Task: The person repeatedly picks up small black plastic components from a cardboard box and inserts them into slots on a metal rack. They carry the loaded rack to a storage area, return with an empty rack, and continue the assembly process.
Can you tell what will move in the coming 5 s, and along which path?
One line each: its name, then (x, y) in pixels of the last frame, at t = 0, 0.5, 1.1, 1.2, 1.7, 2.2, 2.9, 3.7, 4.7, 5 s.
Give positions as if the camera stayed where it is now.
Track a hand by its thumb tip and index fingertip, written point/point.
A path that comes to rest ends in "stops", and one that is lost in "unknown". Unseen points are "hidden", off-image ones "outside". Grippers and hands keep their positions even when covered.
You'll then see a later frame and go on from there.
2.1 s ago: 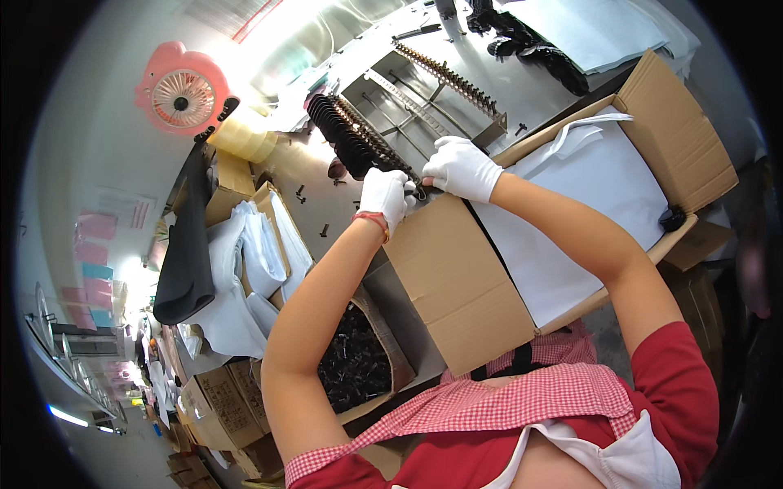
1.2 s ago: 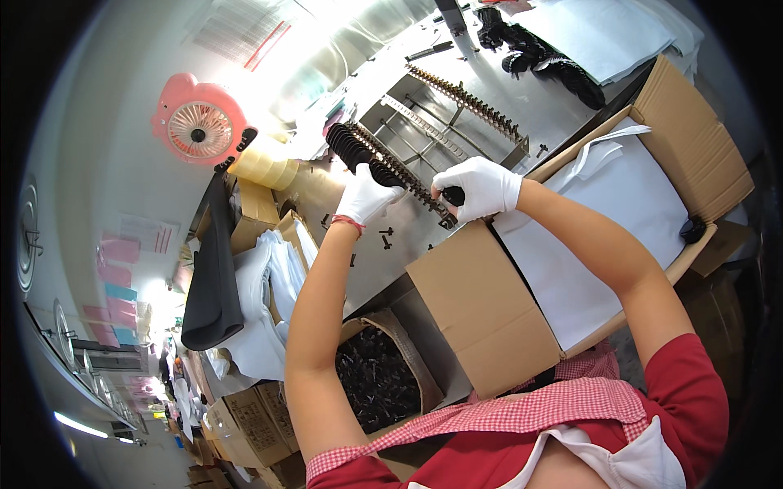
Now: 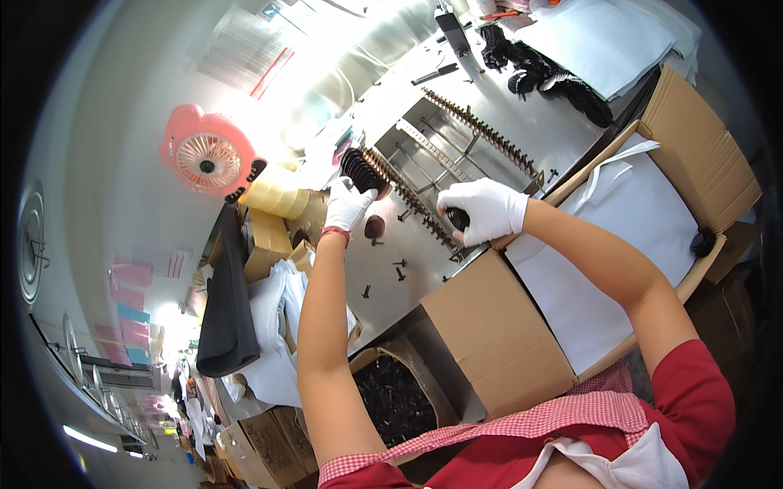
slotted metal lens rack: (447, 164) (447, 164) (447, 164) (447, 164) (447, 164) (447, 164) (447, 164) (447, 164) (370, 313) (346, 374)
stack of dark lenses: (456, 219) (464, 224) (461, 198) (463, 219) (468, 226) (478, 259) (594, 345) hidden (587, 360) (587, 360)
left hand: (374, 190)/(350, 179) (383, 183)/(372, 175) (414, 197)/(415, 199) (369, 175)/(349, 159) (372, 156)/(355, 139) (474, 243)/(465, 240) (595, 331)/(577, 313) (600, 348)/(582, 346) (366, 368)/(310, 343) (343, 408)/(299, 386)
right hand: (455, 236)/(446, 214) (468, 240)/(448, 229) (450, 220)/(441, 188) (460, 240)/(446, 216) (467, 246)/(454, 227) (476, 281)/(466, 227) (601, 349)/(585, 326) (534, 252)/(520, 239) (488, 310)/(500, 307) (449, 301)/(469, 292)

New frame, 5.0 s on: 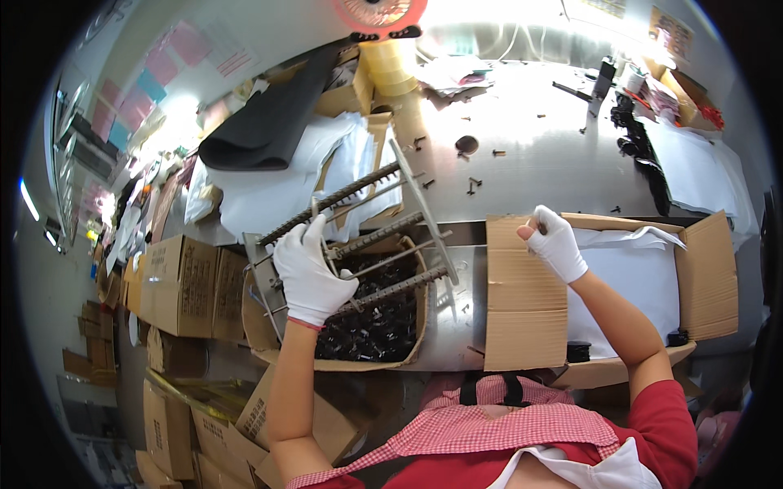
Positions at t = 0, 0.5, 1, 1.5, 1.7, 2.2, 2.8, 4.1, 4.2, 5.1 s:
slotted metal lens rack: (352, 244) (305, 278) (326, 303) (364, 291) (406, 276) (509, 282) (622, 454) outside outside hidden
thin metal wire rod: (471, 251) (482, 225) (451, 198) (725, 188) hidden hidden hidden hidden hidden hidden
left hand: (340, 270)/(320, 214) (292, 295)/(270, 248) (308, 324)/(300, 276) (331, 311)/(328, 246) (404, 305)/(399, 228) (517, 302)/(562, 238) (596, 454)/(633, 474) (505, 480)/(520, 477) (506, 472)/(520, 469) unknown
right hand: (517, 228)/(529, 235) (553, 162)/(543, 166) (472, 175)/(471, 180) unknown

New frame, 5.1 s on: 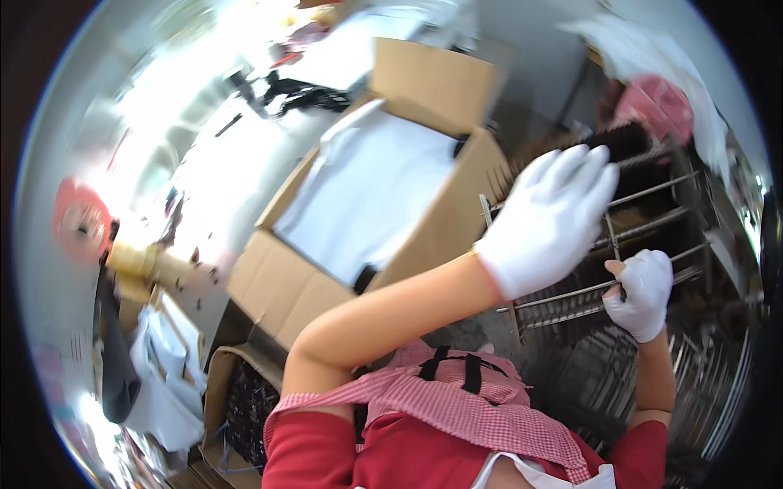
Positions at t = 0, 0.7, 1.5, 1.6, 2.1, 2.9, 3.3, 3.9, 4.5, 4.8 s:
single dark lens: hidden hidden hidden hidden (204, 307) (232, 402) hidden hidden hidden hidden
slotted metal lens rack: (606, 244) (196, 173) (221, 186) (218, 187) (216, 197) stops
stack of dark lenses: hidden hidden (214, 201) (213, 197) (192, 209) stops
left hand: (590, 223)/(606, 173) (121, 157)/(131, 151) (203, 256)/(196, 242) (204, 249)/(198, 234) (234, 330)/(215, 299) (234, 402)/(230, 391) (259, 432)/(233, 422) (385, 264)/(374, 271) (272, 194)/(252, 184) (266, 202)/(251, 195)
right hand: (620, 281)/(616, 266) (180, 68)/(170, 95) (280, 173)/(277, 171) (284, 172)/(283, 169) (274, 202)/(272, 202) (277, 171)/(285, 170) (269, 172)/(278, 178) (290, 167)/(286, 154) (258, 159)/(243, 145) (258, 172)/(242, 159)

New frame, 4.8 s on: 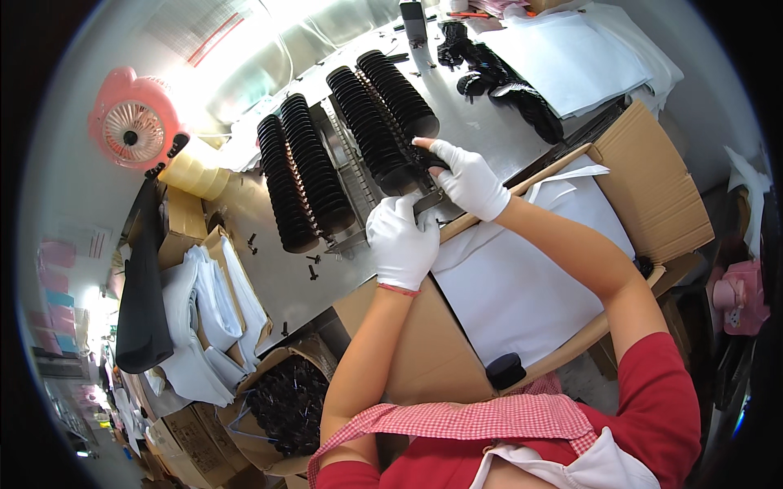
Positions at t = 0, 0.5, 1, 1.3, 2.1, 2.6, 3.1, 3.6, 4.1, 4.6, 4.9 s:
stack of dark lenses: (399, 93) (399, 93) (390, 94) (374, 86) (406, 223) (423, 223) (410, 240) (423, 234) (429, 229) (389, 242) (408, 249)
left hand: (428, 214)/(413, 197) (397, 206)/(416, 190) (430, 223)/(422, 201) (429, 222)/(426, 201) (421, 223)/(408, 217) (427, 229)/(424, 207) (384, 210)/(377, 200) (429, 232)/(424, 216) (433, 228)/(426, 212) (382, 223)/(371, 212) (410, 225)/(406, 212)
right hand: (433, 169)/(418, 141) (419, 233)/(399, 192) (417, 146)/(393, 114) (413, 139)/(388, 121) (403, 109)/(404, 78) (387, 115)/(366, 101) (402, 256)/(383, 224) (371, 93)/(357, 74) (375, 72)/(355, 63) (381, 174)/(378, 164) (364, 67)/(366, 65)

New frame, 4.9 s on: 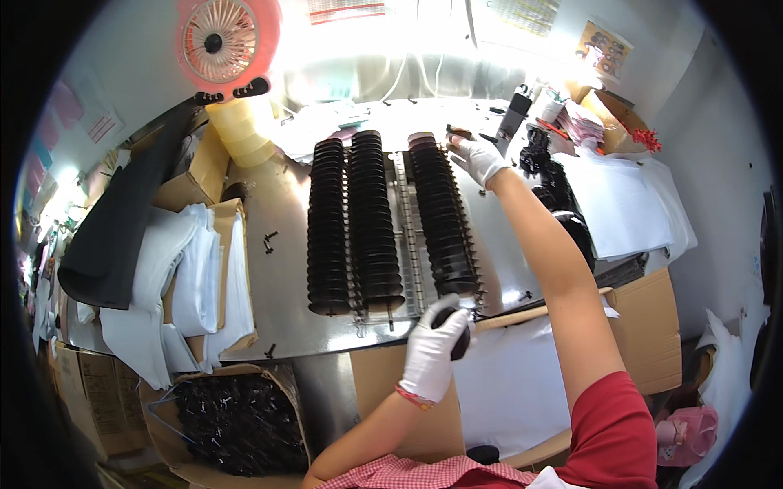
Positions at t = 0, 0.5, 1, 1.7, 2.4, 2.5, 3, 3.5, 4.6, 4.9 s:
stack of dark lenses: (453, 333) (451, 339) (512, 387) (570, 390) (608, 389) stops
stack of dark lenses: (373, 219) (373, 219) (373, 219) (373, 219) (373, 219) (369, 214) (363, 192) (363, 192) (430, 314) (430, 313)
left hand: (460, 311)/(454, 295) (460, 317)/(437, 297) (523, 387)/(522, 363) (481, 402)/(488, 383) (346, 311)/(345, 287) (357, 316)/(355, 290) (363, 321)/(359, 300) (399, 321)/(395, 307) (408, 292)/(417, 286) (435, 329)/(428, 303)
right hand: (457, 134)/(455, 131) (492, 188)/(483, 171) (518, 405)/(523, 375) (592, 377)/(595, 374) (383, 296)/(399, 244) (375, 290)/(382, 242) (374, 275)/(359, 255) (389, 253)/(402, 218) (402, 288)/(398, 277) (376, 196)/(384, 160)

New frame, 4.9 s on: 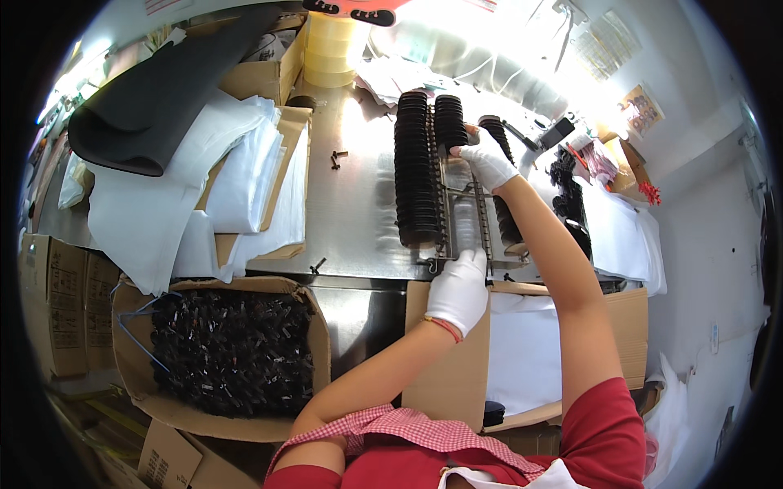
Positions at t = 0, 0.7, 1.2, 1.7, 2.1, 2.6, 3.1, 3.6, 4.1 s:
stack of dark lenses: (475, 265) (475, 263) (471, 259) (480, 281) (484, 287) (517, 320) (585, 366) hidden hidden
left hand: (477, 280)/(476, 255) (480, 260)/(468, 229) (488, 260)/(481, 244) (471, 285)/(482, 266) (486, 291)/(491, 269) (494, 293)/(499, 270) (543, 386)/(552, 356) outside/(635, 488) (456, 418)/(505, 386)
right hand: (451, 153)/(459, 128) (466, 145)/(456, 120) (464, 140)/(469, 126) (426, 127)/(427, 105) (455, 114)/(448, 97) (495, 340)/(516, 308) (573, 363)/(575, 347) (573, 358)/(576, 356) (572, 359)/(577, 356)

